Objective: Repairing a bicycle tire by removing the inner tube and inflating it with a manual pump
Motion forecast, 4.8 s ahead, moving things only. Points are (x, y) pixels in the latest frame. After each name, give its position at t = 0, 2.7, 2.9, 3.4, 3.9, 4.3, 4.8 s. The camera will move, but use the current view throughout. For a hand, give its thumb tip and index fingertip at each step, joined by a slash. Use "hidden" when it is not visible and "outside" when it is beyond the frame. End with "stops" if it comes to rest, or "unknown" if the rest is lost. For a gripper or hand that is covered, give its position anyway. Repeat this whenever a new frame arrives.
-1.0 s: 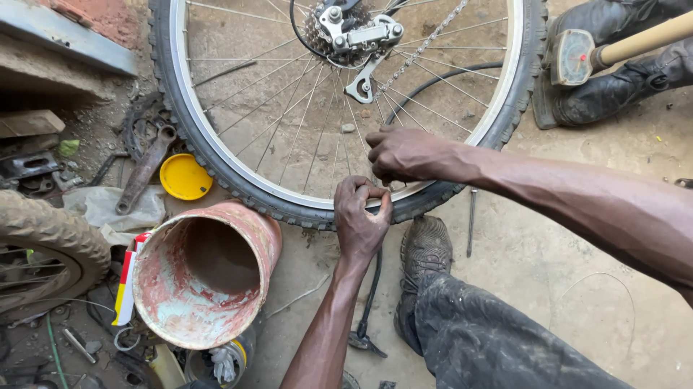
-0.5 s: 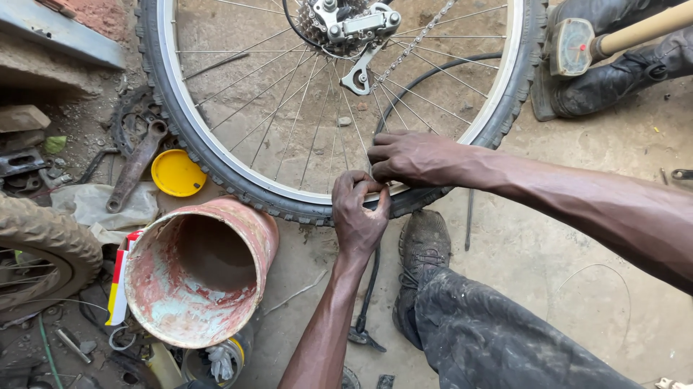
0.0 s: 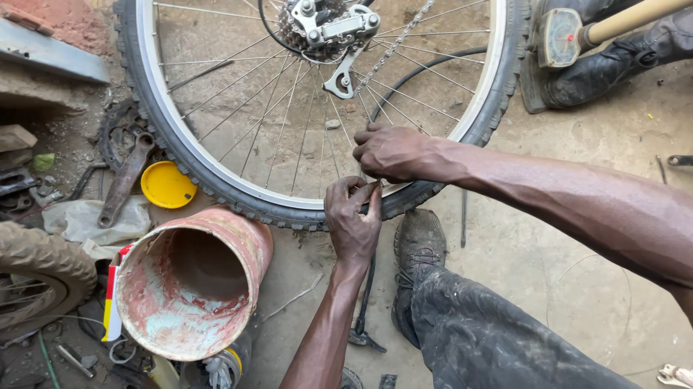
black pump hose with nozzle: (371, 268) hidden outside (585, 225) (533, 241) (553, 240) (544, 236)
right hand: (375, 168)/(381, 173) (645, 125)/(615, 107) (611, 113)/(585, 115) (490, 118)/(492, 84) (447, 163)/(436, 121) (443, 167)/(438, 136) (443, 164)/(420, 119)

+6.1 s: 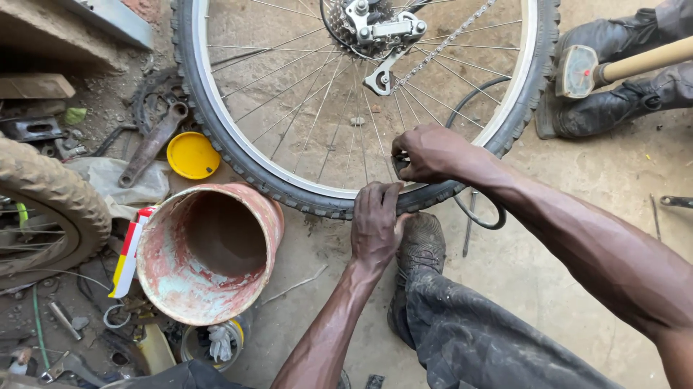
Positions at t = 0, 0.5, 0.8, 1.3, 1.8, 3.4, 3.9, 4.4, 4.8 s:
black pump hose with nozzle: (501, 216) (502, 218) (469, 221) (456, 238) (463, 233) (501, 85) (461, 220) (471, 211) (474, 212)
left hand: (412, 217)/(402, 185) (418, 219)/(404, 208) (400, 210)/(404, 220) (398, 200)/(388, 209) (402, 196)/(398, 198) unknown
right hand: (402, 175)/(406, 161) (401, 171)/(402, 161) (397, 165)/(405, 164) (403, 158)/(409, 155) (414, 160)/(417, 157) (400, 149)/(404, 156) (398, 170)/(394, 159) (397, 175)/(390, 163) (400, 176)/(393, 167)

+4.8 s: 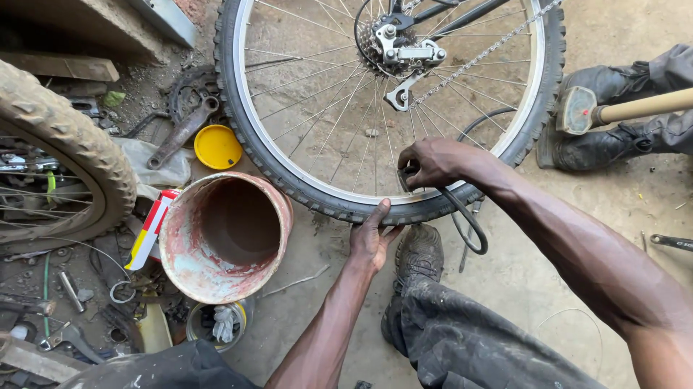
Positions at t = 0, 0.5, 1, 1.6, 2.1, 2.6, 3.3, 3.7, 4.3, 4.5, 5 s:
black pump hose with nozzle: (476, 228) (476, 229) (477, 228) (475, 229) (474, 234) (475, 230) (490, 233) (496, 238) (477, 231) (476, 231) (466, 237)
left hand: (391, 202)/(377, 206) (390, 202)/(376, 206) (391, 203)/(379, 207) (392, 200)/(375, 208) (386, 207)/(386, 203) (391, 205)/(396, 204) (401, 205)/(407, 205) (410, 219)/(416, 214) (423, 209)/(423, 215) (424, 210)/(425, 216) (424, 210)/(421, 211)
right hand: (410, 186)/(404, 177) (412, 185)/(404, 178) (412, 186)/(405, 176) (412, 187)/(405, 177) (416, 187)/(410, 173) (426, 182)/(426, 176) (434, 179)/(445, 177) (441, 182)/(451, 175) (424, 181)/(414, 173) (423, 179)/(416, 173) (419, 177)/(426, 175)

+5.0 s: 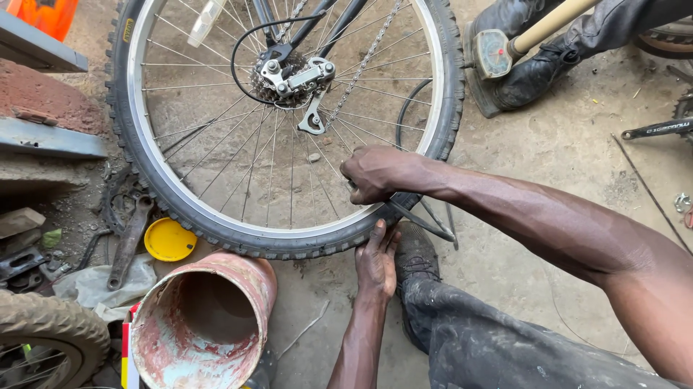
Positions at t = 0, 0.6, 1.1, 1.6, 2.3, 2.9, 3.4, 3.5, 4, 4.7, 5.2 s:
black pump hose with nozzle: (431, 228) (433, 230) (437, 232) (439, 226) (441, 207) (434, 223) (410, 209) (419, 222) (422, 232) (422, 237) (412, 225)
left hand: (383, 221)/(383, 220) (367, 221)/(371, 223) (370, 219)/(371, 223) (371, 226)/(383, 219) (346, 184)/(349, 158) (365, 186)/(357, 165) (382, 183)/(362, 169) (377, 182)/(359, 167) (384, 186)/(366, 169) (388, 191)/(372, 170) (378, 183)/(360, 159)
right hand: (360, 195)/(368, 188) (358, 196)/(368, 188) (360, 196)/(368, 187) (367, 194)/(364, 184) (371, 180)/(367, 171) (367, 195)/(375, 181) (453, 169)/(442, 160) (476, 165)/(475, 149) (434, 154)/(432, 150) (447, 156)/(440, 152) (403, 158)/(408, 167)

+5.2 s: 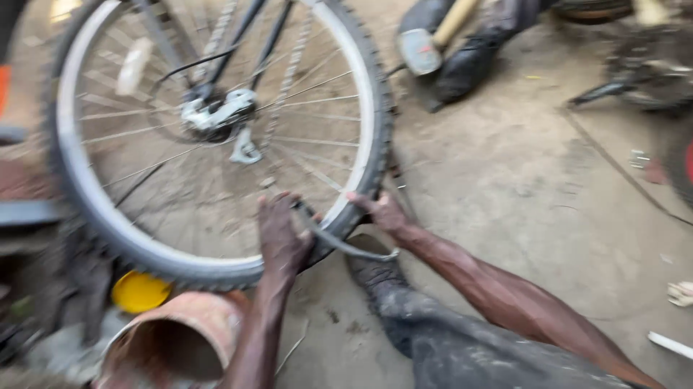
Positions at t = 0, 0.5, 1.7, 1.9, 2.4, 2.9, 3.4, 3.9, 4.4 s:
black pump hose with nozzle: (363, 254) (360, 256) (381, 262) (372, 268) (354, 266) (353, 262) (350, 260) (346, 271) (349, 270)
left hand: (322, 218)/(299, 200) (312, 222)/(291, 201) (346, 230)/(315, 207) (340, 232)/(308, 207) (327, 230)/(296, 202) (322, 231)/(295, 205) (303, 226)/(293, 204) stops
right hand: (337, 193)/(350, 196) (338, 196)/(347, 190) (370, 205)/(373, 197) (361, 212)/(362, 198) (327, 217)/(339, 213) (323, 220)/(336, 215) stops

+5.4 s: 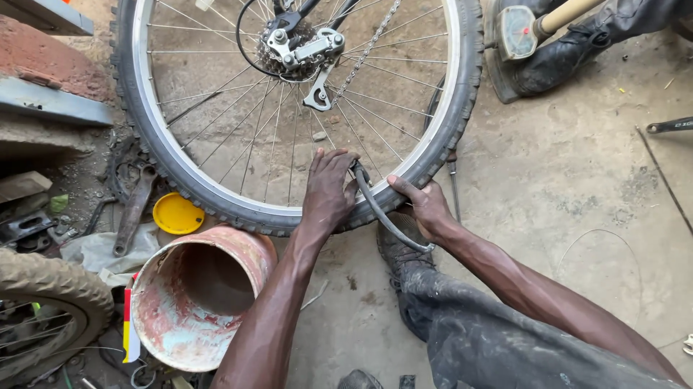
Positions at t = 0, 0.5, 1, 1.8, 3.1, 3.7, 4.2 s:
black pump hose with nozzle: (403, 238) (402, 237) (403, 237) (415, 230) (393, 234) (396, 234) (387, 258)
left hand: (358, 184)/(359, 157) (358, 184)/(359, 157) (357, 185)/(358, 157) (370, 183)/(357, 159) (370, 174)/(337, 163) (371, 178)/(345, 175) (371, 179)/(355, 177)
right hand: (386, 178)/(400, 178) (385, 177)/(398, 177) (383, 177)/(397, 177) (389, 147)/(395, 146) (345, 166)/(343, 154) (340, 162)/(345, 157) (335, 148)/(339, 146)

